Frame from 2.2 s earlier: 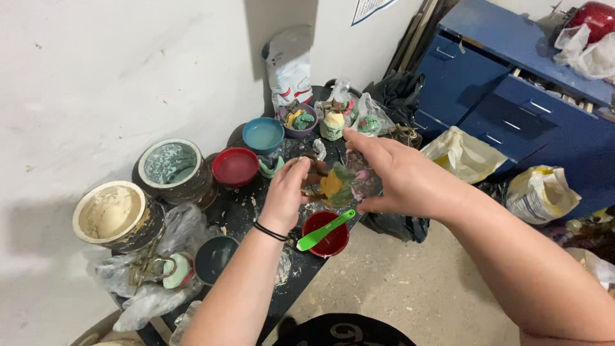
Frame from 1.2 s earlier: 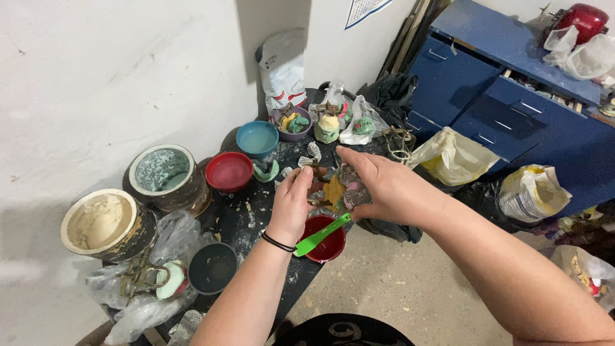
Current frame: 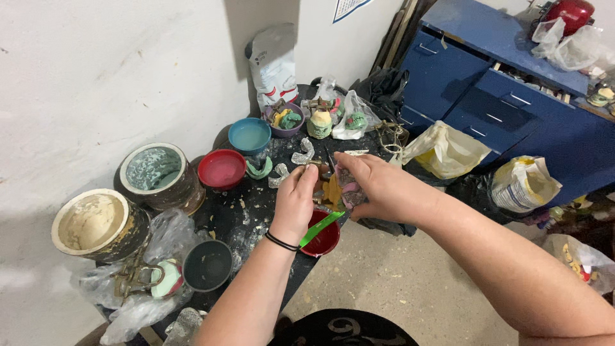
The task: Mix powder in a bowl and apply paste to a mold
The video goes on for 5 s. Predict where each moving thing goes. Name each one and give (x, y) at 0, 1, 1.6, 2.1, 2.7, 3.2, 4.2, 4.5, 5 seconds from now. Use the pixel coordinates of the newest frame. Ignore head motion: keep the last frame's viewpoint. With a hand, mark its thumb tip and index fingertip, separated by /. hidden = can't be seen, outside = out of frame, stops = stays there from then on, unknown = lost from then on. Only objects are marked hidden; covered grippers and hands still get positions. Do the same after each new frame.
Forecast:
dental mold in brass articulator with pink-filled impression tray: (332, 186) (338, 186) (341, 189) (344, 192) (343, 191) (339, 190) (330, 192) (330, 190) (339, 184)
left hand: (311, 165)/(324, 169) (316, 158)/(322, 168) (322, 175)/(324, 174) (327, 177)/(327, 177) (324, 175)/(325, 177) (321, 176)/(323, 177) (273, 159)/(330, 161) (273, 162)/(328, 152) (286, 157)/(324, 153)
right hand: (354, 218)/(337, 155) (363, 194)/(363, 180) (360, 210)/(361, 194) (373, 208)/(365, 175) (362, 205)/(358, 175) (363, 201)/(357, 173) (348, 213)/(370, 180) (353, 209)/(381, 183) (369, 232)/(399, 166)

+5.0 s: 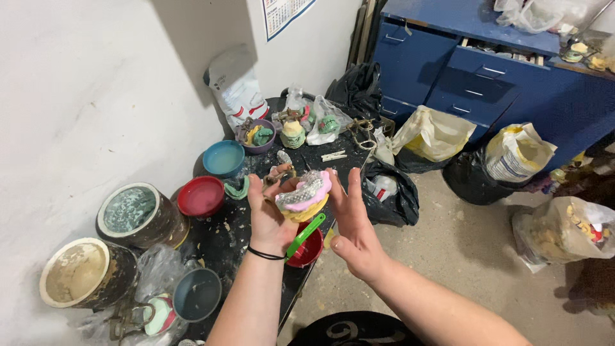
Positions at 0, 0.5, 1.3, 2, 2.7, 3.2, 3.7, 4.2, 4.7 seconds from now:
dental mold in brass articulator with pink-filled impression tray: (302, 196) (309, 189) (309, 179) (311, 180) (307, 182) (309, 186) (312, 183) (308, 183) (311, 188)
left hand: (250, 177)/(289, 166) (258, 183)/(273, 171) (301, 186)/(273, 177) (316, 191)/(285, 166) (338, 217)/(282, 172) (342, 220)/(282, 180) (318, 204)/(277, 183) (328, 205)/(284, 185) (343, 219)/(284, 181)
right hand: (329, 241)/(355, 168) (332, 236)/(365, 174) (305, 252)/(344, 192) (351, 223)/(335, 145) (349, 236)/(341, 155) (411, 170)/(373, 128) (381, 195)/(356, 166) (341, 247)/(365, 182) (396, 182)/(384, 127)

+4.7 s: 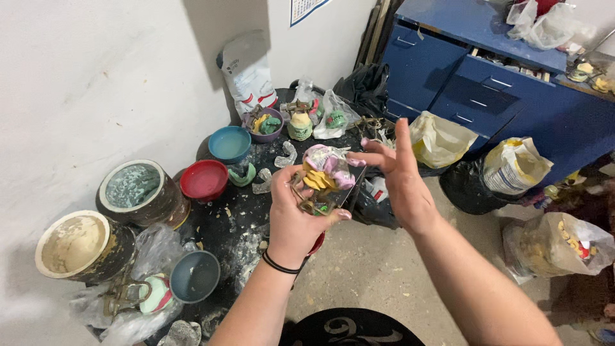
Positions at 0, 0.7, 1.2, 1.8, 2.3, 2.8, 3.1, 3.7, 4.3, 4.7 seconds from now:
left hand: (352, 210)/(295, 169) (346, 213)/(311, 170) (347, 215)/(307, 171) (345, 216)/(297, 171) (348, 218)/(298, 173) (353, 223)/(318, 180) (349, 224)/(304, 176) (334, 208)/(291, 172) (340, 213)/(295, 173) (321, 203)/(300, 166)
right hand: (411, 177)/(402, 123) (350, 196)/(359, 140) (341, 241)/(334, 190) (389, 219)/(393, 151) (369, 254)/(372, 194) (360, 242)/(343, 201) (367, 248)/(358, 201) (362, 256)/(389, 199) (384, 225)/(381, 153) (404, 199)/(392, 137)

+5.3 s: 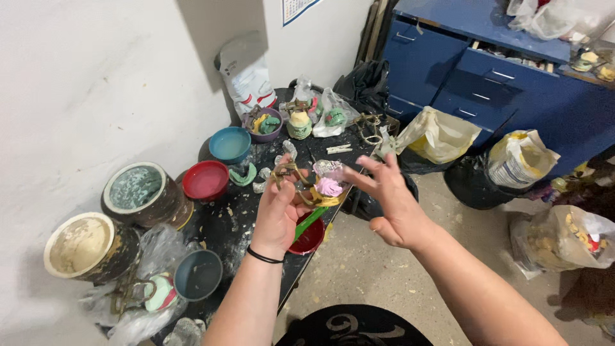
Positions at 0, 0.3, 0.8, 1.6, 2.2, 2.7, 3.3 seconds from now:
dental mold in brass articulator with pink-filled impression tray: (317, 183) (268, 175) (247, 207) (253, 212) stops
left hand: (287, 179)/(286, 158) (241, 177)/(229, 152) (234, 204)/(230, 178) (247, 208)/(237, 187) (316, 244)/(306, 197) (318, 240)/(304, 197) (320, 240)/(304, 195)
right hand: (375, 228)/(380, 157) (357, 217)/(367, 171) (327, 252)/(318, 215) (337, 238)/(328, 215) (340, 257)/(339, 261) (360, 259)/(357, 260) (357, 256)/(351, 261)

